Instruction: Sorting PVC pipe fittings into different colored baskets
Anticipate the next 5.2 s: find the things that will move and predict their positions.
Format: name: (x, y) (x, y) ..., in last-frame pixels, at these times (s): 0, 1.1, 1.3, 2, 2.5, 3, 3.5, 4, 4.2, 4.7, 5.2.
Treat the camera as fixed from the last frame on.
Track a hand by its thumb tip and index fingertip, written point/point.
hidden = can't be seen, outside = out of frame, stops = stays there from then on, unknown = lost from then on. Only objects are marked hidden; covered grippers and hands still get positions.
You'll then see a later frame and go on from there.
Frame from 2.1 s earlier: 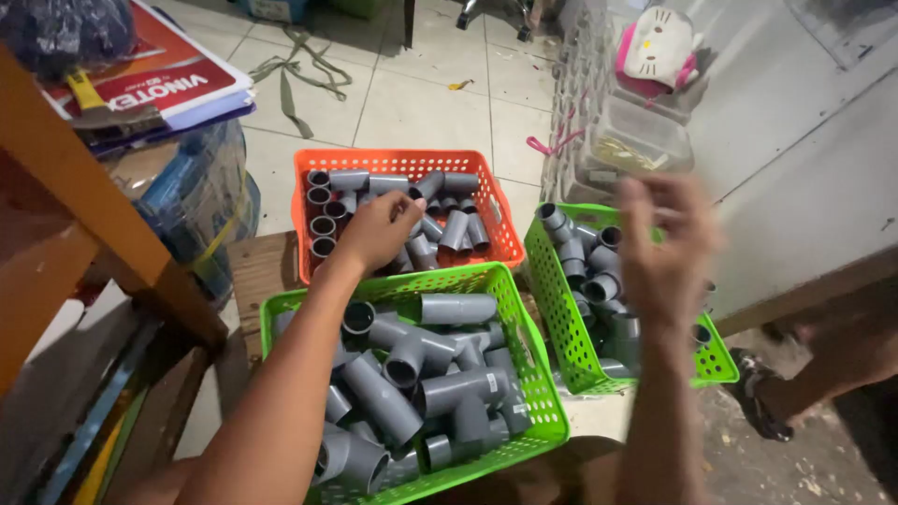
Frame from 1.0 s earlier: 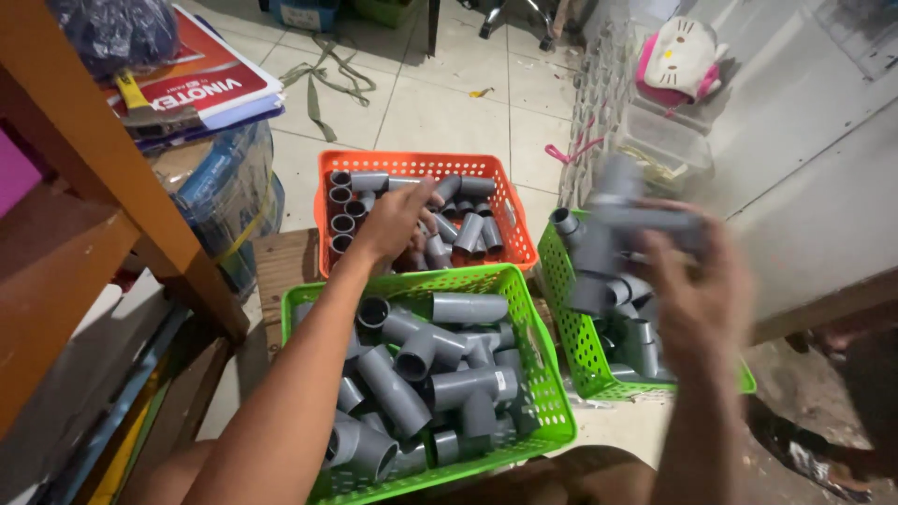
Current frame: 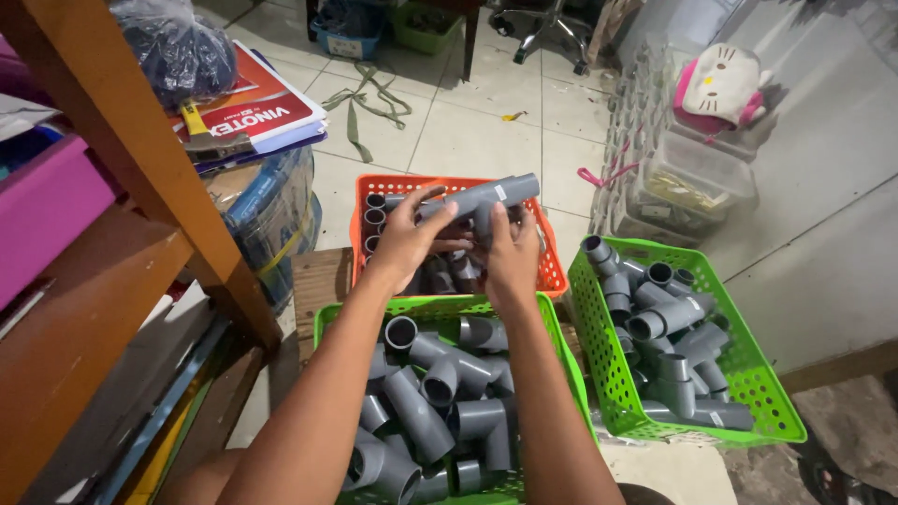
gray PVC tee fitting with white label: (477, 201) (417, 193) (423, 193) (462, 207) (503, 207) (443, 207) (451, 412) stops
gray PVC tee fitting: (671, 317) (671, 317) (671, 317) (671, 317) (671, 317) (671, 317) (671, 317) (671, 317) (671, 317) (671, 316) (687, 263)
short gray PVC pipe piece: (521, 188) (510, 208) (479, 220) hidden hidden hidden hidden hidden hidden hidden hidden
short gray PVC pipe piece: hidden (375, 180) (376, 180) (427, 183) (437, 218) hidden hidden hidden hidden hidden hidden
left hand: (457, 204)/(444, 188) (426, 189)/(410, 199) (430, 188)/(413, 195) (432, 183)/(433, 189) (423, 179)/(431, 178) (445, 186)/(428, 164) (450, 199)/(460, 232) (476, 253)/(466, 260) (474, 256)/(465, 262) (473, 256)/(465, 262) (473, 239)/(465, 264)
right hand: (502, 203)/(506, 198) (512, 208)/(519, 204) (499, 205)/(503, 195) (510, 206)/(515, 200) (540, 224)/(542, 210) (535, 214)/(513, 193) (547, 209)/(512, 193) (528, 184)/(517, 176) (580, 232)/(603, 199) (625, 340)/(647, 312) (721, 282)/(722, 250)

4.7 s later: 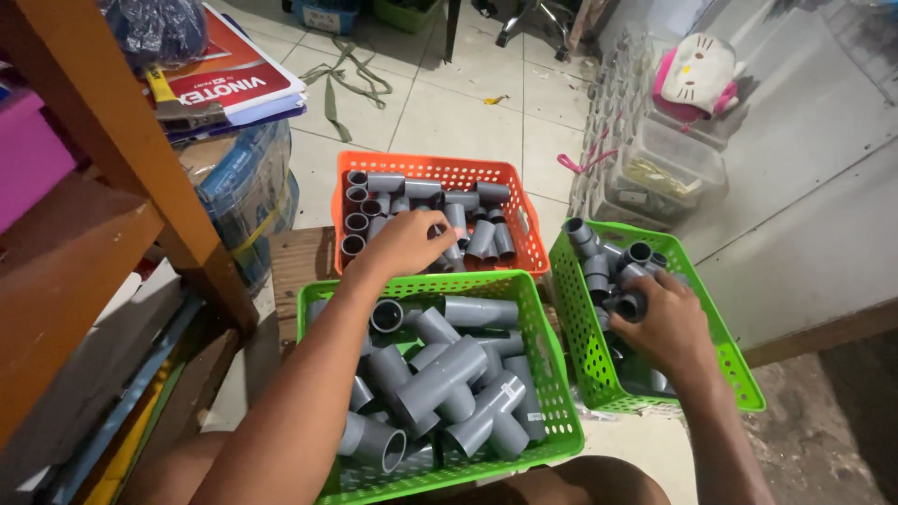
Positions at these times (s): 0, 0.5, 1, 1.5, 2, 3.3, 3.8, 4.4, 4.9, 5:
gray PVC tee fitting: (648, 295) (672, 238) (453, 190) (454, 182) (447, 193) (390, 389) stops
gray PVC tee fitting: (591, 251) (591, 251) (591, 251) (591, 251) (591, 251) (591, 251) (586, 241) (615, 219) (452, 196) (448, 197)
left hand: (460, 234)/(451, 241) (460, 217)/(451, 243) (444, 169)/(427, 171) (431, 164)/(414, 174) (409, 163)/(417, 185) (457, 228)/(455, 233) (459, 232)/(452, 242) (457, 226)/(451, 235) (437, 167)/(443, 192) (434, 169)/(440, 190)
right hand: (605, 318)/(625, 291) (702, 257)/(704, 226) (501, 201)/(491, 190) (501, 201)/(505, 191) (500, 192)/(487, 174) (445, 212)/(445, 202) (564, 243)/(590, 222) (595, 225)/(620, 213) (478, 198)/(501, 179) (486, 197)/(496, 181)

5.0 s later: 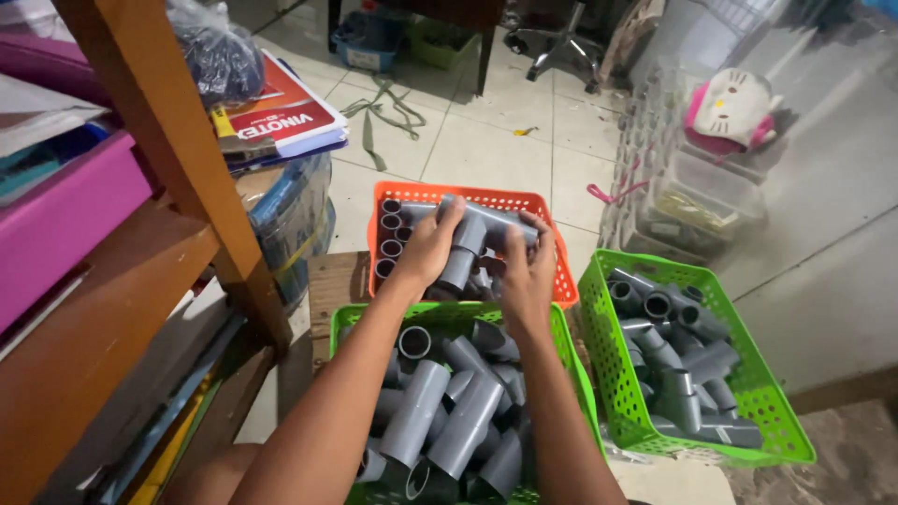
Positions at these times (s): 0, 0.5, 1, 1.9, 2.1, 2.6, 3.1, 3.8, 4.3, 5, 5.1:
gray PVC tee fitting: (477, 227) (509, 219) (488, 226) (452, 213) (445, 203) (479, 224) (488, 311) (459, 378) stops
short gray PVC pipe piece: (523, 234) (549, 242) (537, 239) (525, 240) (505, 262) hidden hidden hidden hidden hidden hidden
left hand: (465, 200)/(470, 220) (496, 253)/(484, 228) (493, 221)/(466, 183) (451, 198)/(424, 192) (456, 201)/(431, 195) (465, 195)/(464, 194) (499, 231)/(521, 261) (514, 265)/(507, 304) (505, 263)/(501, 289) (500, 254)/(484, 283) (499, 256)/(484, 281)
right hand: (514, 227)/(525, 212) (552, 232)/(547, 229) (549, 231)/(538, 222) (560, 237)/(550, 225) (547, 230)/(538, 212) (513, 225)/(519, 213) (579, 231)/(538, 216) (580, 232)/(535, 217) (574, 230)/(532, 213) (660, 354)/(677, 328) (666, 368)/(680, 344)

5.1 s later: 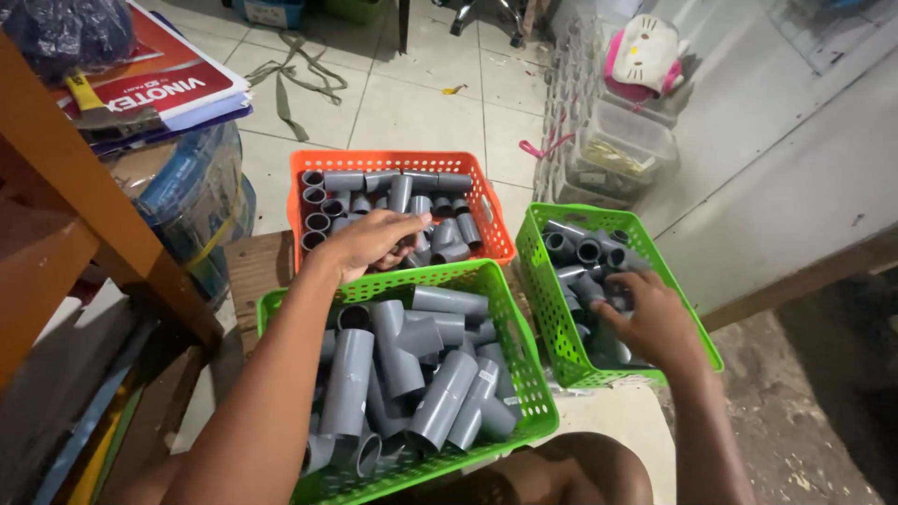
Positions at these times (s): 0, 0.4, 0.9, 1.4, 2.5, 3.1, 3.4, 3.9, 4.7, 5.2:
gray PVC tee fitting: hidden hidden (633, 355) (657, 299) (399, 169) (380, 176) (382, 179) (367, 175) (435, 168) (406, 187)
short gray PVC pipe piece: hidden hidden hidden hidden (349, 179) (324, 169) (333, 169) (314, 169) hidden hidden
left hand: (431, 217)/(418, 245) (429, 216)/(417, 244) (432, 219)/(415, 248) (430, 217)/(416, 242) (386, 172)/(368, 161) (350, 153)/(330, 160) (361, 147)/(357, 170) (330, 140)/(333, 168) (363, 148)/(371, 163) (395, 165)/(397, 173)
right hand: (597, 307)/(608, 283) (589, 313)/(602, 292) (611, 334)/(613, 305) (679, 295)/(694, 255) (404, 202)/(427, 184) (433, 195)/(448, 177) (438, 184)/(445, 162) (449, 182)/(454, 164) (483, 182)/(486, 170) (489, 181)/(469, 159)

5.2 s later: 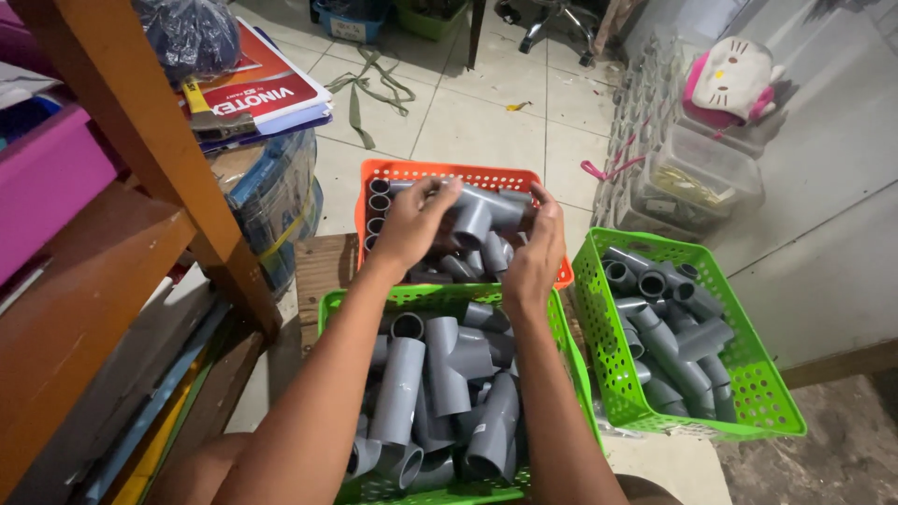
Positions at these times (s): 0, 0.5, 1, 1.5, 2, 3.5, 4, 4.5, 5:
gray PVC tee fitting: (481, 213) (447, 337) stops
gray PVC tee fitting: (665, 348) (665, 348) (665, 348) (665, 348) (670, 351) (466, 201) (461, 209) (468, 233) (436, 323)
left hand: (463, 184)/(462, 192) (481, 209)/(491, 257) (493, 255)/(480, 267) (484, 242)/(474, 262) (459, 273)/(495, 254) (448, 178)/(445, 186) (446, 188)/(447, 170) (460, 179)/(471, 194) (485, 232)/(492, 243)
right hand: (556, 207)/(537, 183) (565, 207)/(538, 189) (554, 201)/(527, 185) (644, 282)/(658, 267) (655, 360)/(665, 320) (523, 205)/(513, 198) (521, 205)/(508, 183) (551, 205)/(520, 185) (556, 207)/(525, 187)

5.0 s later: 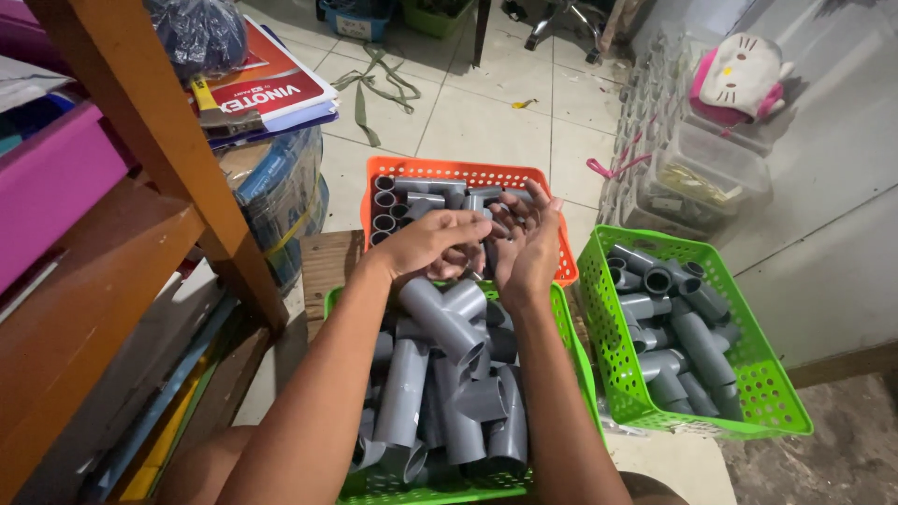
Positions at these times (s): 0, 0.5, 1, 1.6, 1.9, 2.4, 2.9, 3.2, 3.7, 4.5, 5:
gray PVC tee fitting: (443, 320) (443, 320) (423, 315) (458, 301) (532, 329) (531, 356) stops
gray PVC tee fitting: (703, 348) (703, 348) (703, 348) (703, 348) (703, 348) (703, 348) (701, 341) (739, 313) (626, 230) (507, 195) (499, 207)
left hand: (490, 228)/(497, 238) (490, 227)/(495, 230) (458, 197)/(465, 225) (466, 198)/(456, 215) (455, 185)/(445, 207) (460, 190)/(453, 209) (458, 190)/(451, 207) (460, 193)/(454, 210) (455, 182)/(467, 194) (450, 175)/(456, 180) (448, 183)/(457, 182)
right hand: (561, 203)/(530, 184) (556, 200)/(520, 181) (446, 251)/(421, 283) (475, 314)/(461, 275) (555, 350)/(549, 308) (682, 362)/(707, 329) (693, 373)/(707, 331) (746, 333)/(767, 310) (659, 240)/(649, 242) (534, 194)/(526, 197) (547, 197)/(526, 210)

